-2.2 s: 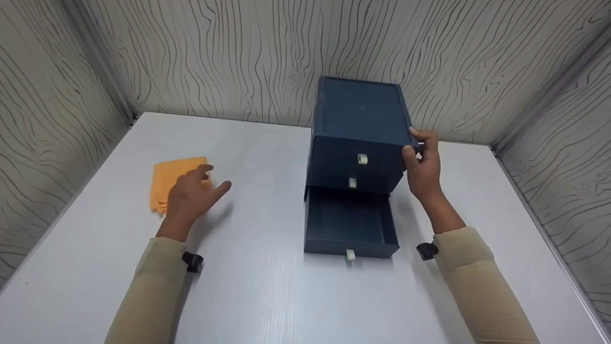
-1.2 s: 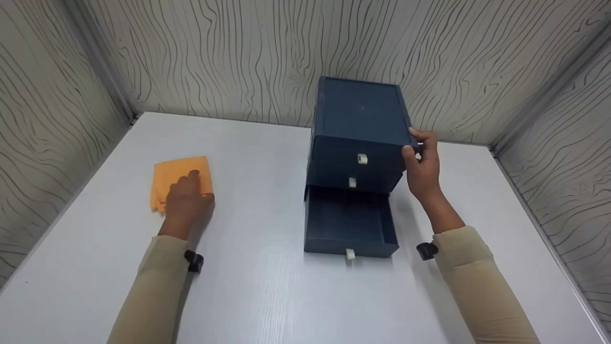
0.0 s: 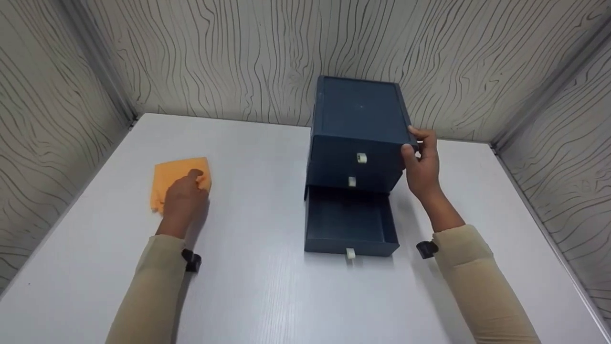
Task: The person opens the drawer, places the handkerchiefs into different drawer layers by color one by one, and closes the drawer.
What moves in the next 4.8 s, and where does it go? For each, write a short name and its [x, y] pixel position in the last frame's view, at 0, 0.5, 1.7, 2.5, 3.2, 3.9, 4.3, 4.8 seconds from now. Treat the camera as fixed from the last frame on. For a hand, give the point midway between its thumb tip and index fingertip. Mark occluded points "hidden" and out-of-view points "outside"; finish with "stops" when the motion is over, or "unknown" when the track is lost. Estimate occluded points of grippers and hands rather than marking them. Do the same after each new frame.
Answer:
folded orange handkerchief: [180, 184] [180, 182] [179, 175] [220, 178] [252, 187] [294, 203] [314, 209] [324, 210]
left hand: [210, 190] [208, 194] [187, 185] [227, 180] [256, 190] [293, 213] [314, 219] [333, 214]

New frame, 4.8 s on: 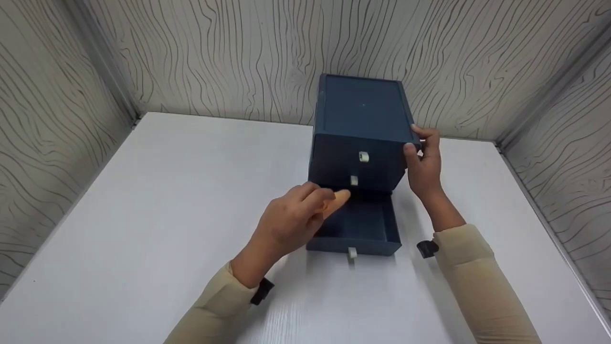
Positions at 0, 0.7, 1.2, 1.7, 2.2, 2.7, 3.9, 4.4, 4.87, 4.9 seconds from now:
folded orange handkerchief: [326, 209] [324, 220] [329, 214] [333, 210] [337, 207] [338, 210] [350, 215] [362, 212] stops
left hand: [335, 214] [339, 213] [355, 200] [362, 200] [369, 198] [371, 197] [381, 208] [384, 221] [377, 222] [376, 222]

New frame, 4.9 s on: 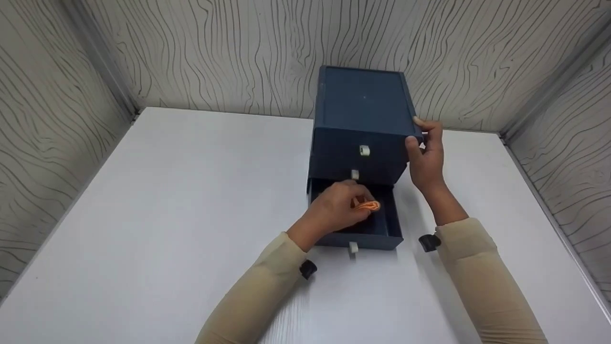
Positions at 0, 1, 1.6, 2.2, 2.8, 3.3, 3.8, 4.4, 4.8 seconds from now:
folded orange handkerchief: [360, 206] [349, 203] stops
dark blue plastic drawer: [354, 217] [354, 217] [354, 217] [354, 217] [354, 217] [355, 217] [353, 214] [351, 207] [351, 201]
left hand: [378, 217] [375, 220] [371, 225] [373, 242] [365, 254] [365, 261] [361, 249] [360, 236] [360, 228]

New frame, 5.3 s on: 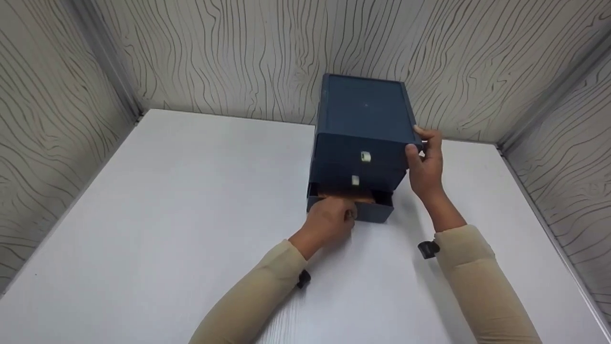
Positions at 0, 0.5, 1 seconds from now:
left hand: [359, 224] [359, 218] [359, 211]

